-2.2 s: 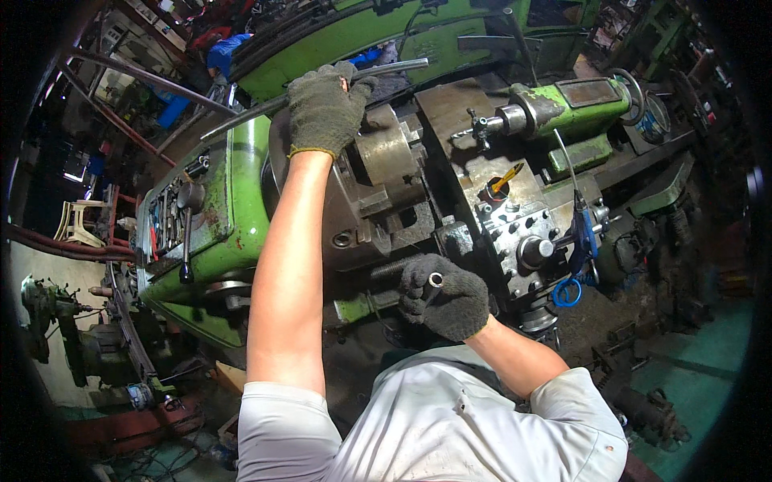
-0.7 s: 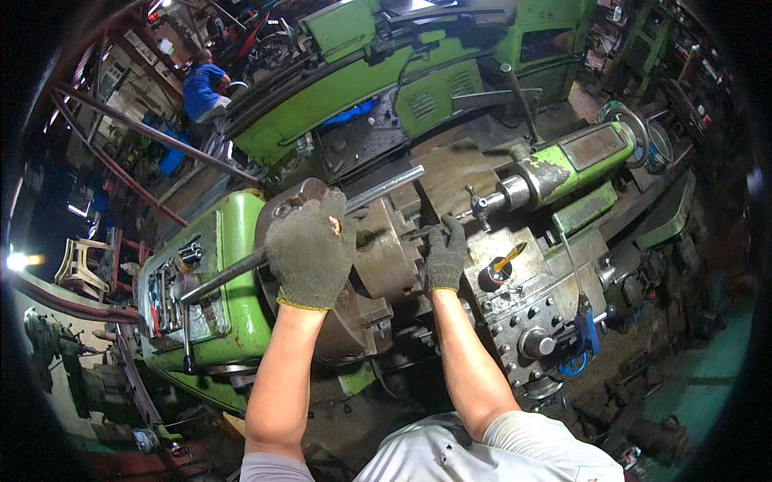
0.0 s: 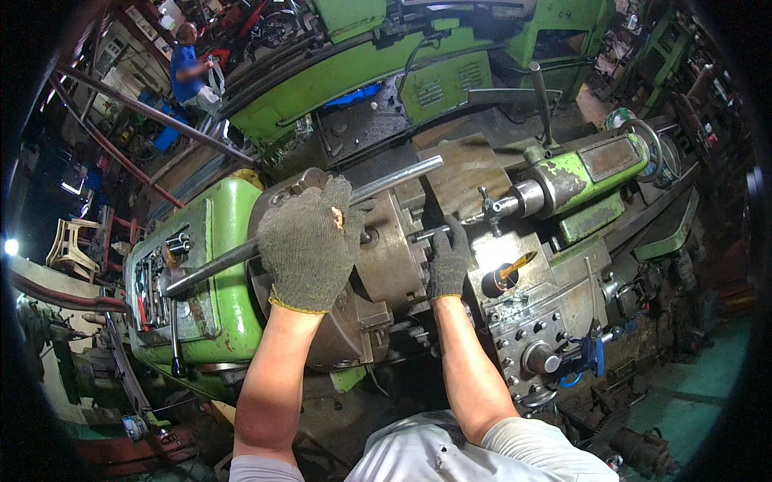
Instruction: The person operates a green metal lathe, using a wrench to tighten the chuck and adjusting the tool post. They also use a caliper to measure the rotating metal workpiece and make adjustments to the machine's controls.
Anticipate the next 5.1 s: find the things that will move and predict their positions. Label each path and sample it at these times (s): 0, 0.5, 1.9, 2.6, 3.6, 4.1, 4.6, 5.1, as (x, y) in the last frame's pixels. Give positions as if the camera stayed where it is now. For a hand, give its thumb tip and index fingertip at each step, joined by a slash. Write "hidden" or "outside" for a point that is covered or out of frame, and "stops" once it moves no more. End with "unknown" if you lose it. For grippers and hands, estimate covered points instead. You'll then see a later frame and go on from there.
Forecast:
steel T-handle chuck wrench: (311, 222) (307, 218) (345, 208) (334, 190) (325, 209) (306, 190) stops
small metal sleeve workpiece: (431, 233) (425, 232) hidden hidden (428, 241) (428, 241) (412, 230) (413, 233)
green tailstock with handwheel: (591, 170) (591, 170) (591, 170) (591, 170) (567, 162) (580, 164) stops
left hand: (350, 213)/(340, 194) (351, 205)/(341, 195) (353, 161)/(336, 134) (339, 202)/(320, 174) (377, 218)/(350, 219) (439, 272)/(430, 260) (424, 221)/(437, 230) (421, 222)/(434, 225)
right hand: (440, 231)/(447, 218) (433, 231)/(436, 218) (429, 222)/(439, 212) (437, 325)/(435, 303) (640, 144)/(649, 150) (646, 131)/(636, 127) (658, 135)/(656, 136) (652, 137)/(647, 136)

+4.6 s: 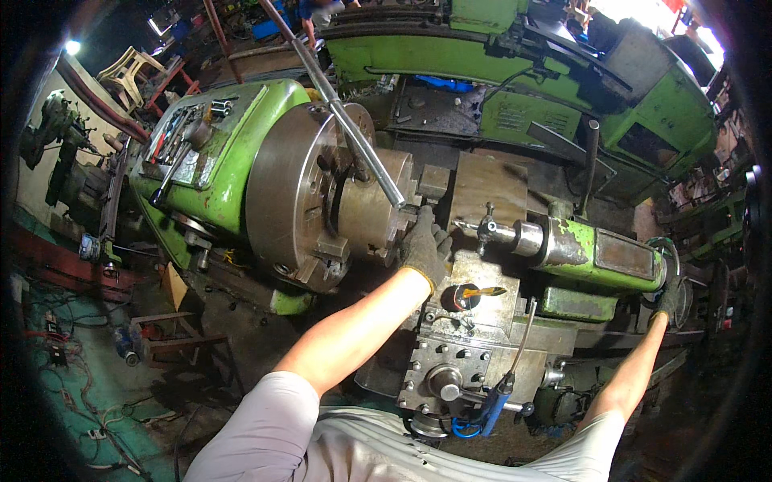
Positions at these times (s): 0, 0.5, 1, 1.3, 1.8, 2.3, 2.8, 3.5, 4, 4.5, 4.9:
green tailstock with handwheel: (603, 257) (599, 258) (593, 258) (587, 252) (584, 254) (583, 253) (583, 252) (586, 255) stops
right hand: (677, 272)/(676, 273) (672, 270)/(668, 267) (672, 270)/(676, 262) (667, 262)/(665, 252) (667, 260)/(665, 249) (662, 260)/(661, 247) (663, 261)/(663, 252) (663, 262)/(661, 253) (661, 257)/(661, 246) stops

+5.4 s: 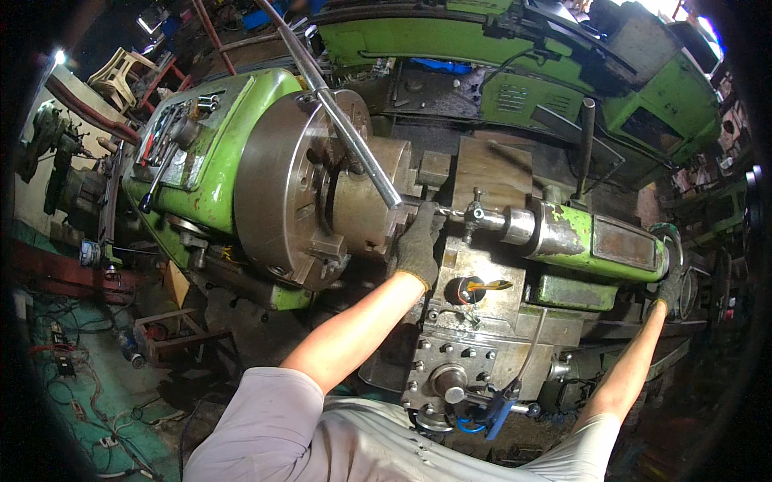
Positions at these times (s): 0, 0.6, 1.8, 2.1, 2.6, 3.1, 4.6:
steel T-handle chuck wrench: (324, 96) (324, 96) (353, 90) (366, 81) (353, 89) (399, 93) (378, 88)
green tailstock with handwheel: (602, 245) (597, 243) (592, 267) stops
left hand: (428, 204)/(435, 206) (425, 203)/(433, 200) (377, 136)/(381, 106) (388, 121)/(394, 96) (392, 118)/(388, 100) (367, 116)/(372, 84) (389, 160)/(404, 129)
right hand: (677, 257)/(679, 250) (678, 251)/(676, 240) (679, 355)/(681, 343) (472, 416)/(497, 388) (419, 234)/(424, 229) (504, 146)/(519, 147) (414, 210)/(433, 141)

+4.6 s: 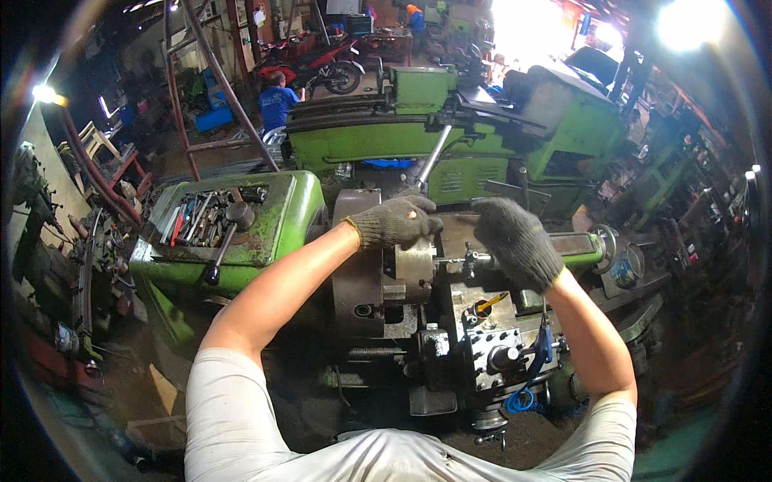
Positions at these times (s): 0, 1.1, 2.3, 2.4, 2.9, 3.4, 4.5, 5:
steel T-handle chuck wrench: (420, 184) (418, 198) (411, 204) (406, 204) (413, 203) (424, 206) (427, 206) (432, 209)
left hand: (436, 224)/(431, 208) (405, 215)/(397, 201) (395, 206)/(385, 201) (391, 208)/(381, 204) (391, 206)/(385, 199) (400, 208)/(394, 202) (404, 208)/(401, 201) (407, 210)/(405, 204)
right hand: (477, 233)/(475, 204) (428, 193)/(430, 189) (512, 213)/(531, 207) (512, 212)/(528, 200) (524, 236)/(546, 236) (525, 240)/(549, 240) (523, 253)/(543, 252) (525, 253)/(549, 262)

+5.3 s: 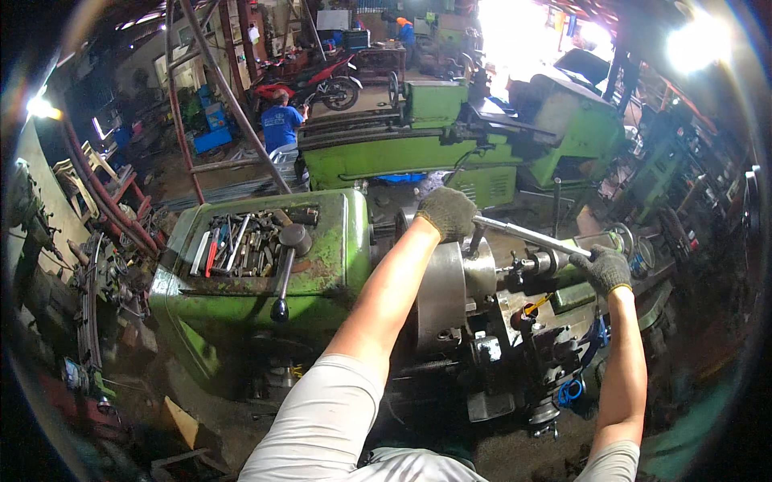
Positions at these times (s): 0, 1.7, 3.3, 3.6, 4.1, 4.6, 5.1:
steel T-handle chuck wrench: (481, 221) (256, 405) hidden hidden hidden hidden hidden
left hand: (466, 225)/(460, 218) (253, 388)/(257, 382) (286, 388)/(277, 377) (338, 334)/(328, 320) (418, 337)/(407, 325) (478, 244)/(446, 215) (458, 230)/(406, 201)
right hand: (574, 257)/(592, 262) (670, 277)/(674, 274) (598, 195)/(592, 181) (415, 265)/(396, 242) (347, 350)/(314, 329) (628, 210)/(633, 198) (629, 234)/(636, 234)

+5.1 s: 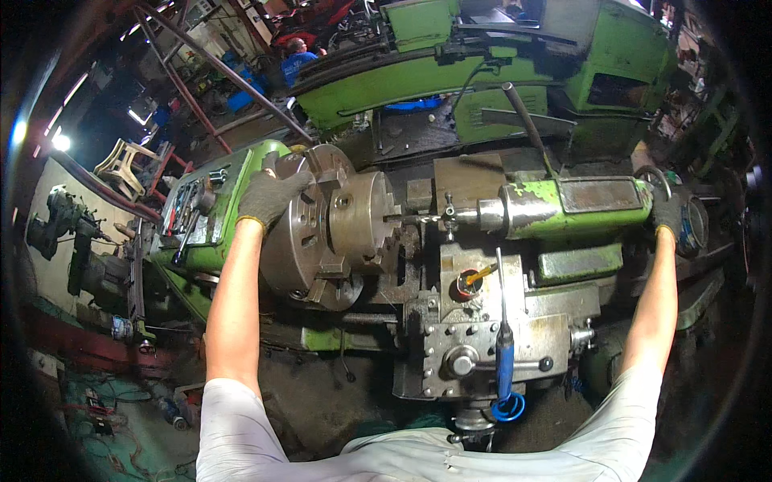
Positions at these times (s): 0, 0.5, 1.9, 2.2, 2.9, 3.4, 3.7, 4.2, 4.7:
round steel lathe chuck: (323, 227) (321, 227) (309, 223) (299, 233) (301, 229) (318, 222) (324, 221) (316, 230) (316, 230)
left hand: (309, 178)/(271, 156) (298, 176)/(273, 160) (312, 290)/(274, 266) (288, 204)/(248, 180) (306, 282)/(262, 267) (332, 273)/(274, 247) (337, 288)/(284, 268) (196, 236)/(197, 240) (208, 238)/(207, 244)
right hand: (656, 187)/(670, 188) (663, 186)/(667, 181) (546, 288)/(560, 279) (544, 288)/(557, 286) (518, 288)/(533, 285) (543, 287)/(558, 285) (553, 279)/(566, 279) (547, 281)/(559, 281) (540, 283)/(551, 282)

